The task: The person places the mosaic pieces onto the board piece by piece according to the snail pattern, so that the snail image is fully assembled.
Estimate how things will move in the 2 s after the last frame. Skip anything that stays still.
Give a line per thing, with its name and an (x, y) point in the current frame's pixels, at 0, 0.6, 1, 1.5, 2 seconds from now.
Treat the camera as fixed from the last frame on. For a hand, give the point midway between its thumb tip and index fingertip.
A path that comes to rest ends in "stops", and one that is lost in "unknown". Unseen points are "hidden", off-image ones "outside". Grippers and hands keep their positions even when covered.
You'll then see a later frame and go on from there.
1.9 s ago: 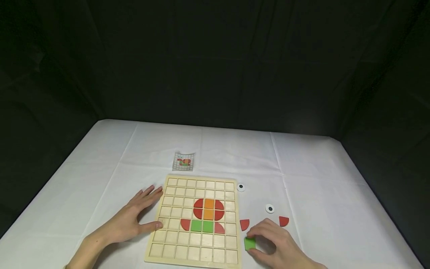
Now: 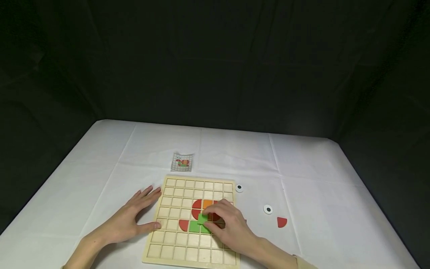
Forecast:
green square tile: (203, 219) (191, 215) (186, 214) stops
right hand: (211, 215) (199, 212) (195, 211) (195, 211) (209, 212)

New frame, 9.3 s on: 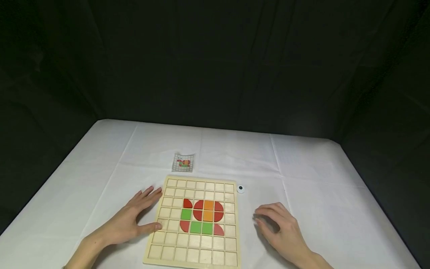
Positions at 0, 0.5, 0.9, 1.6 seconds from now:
red quarter-circle tile: hidden (282, 223) (273, 223) (244, 222)

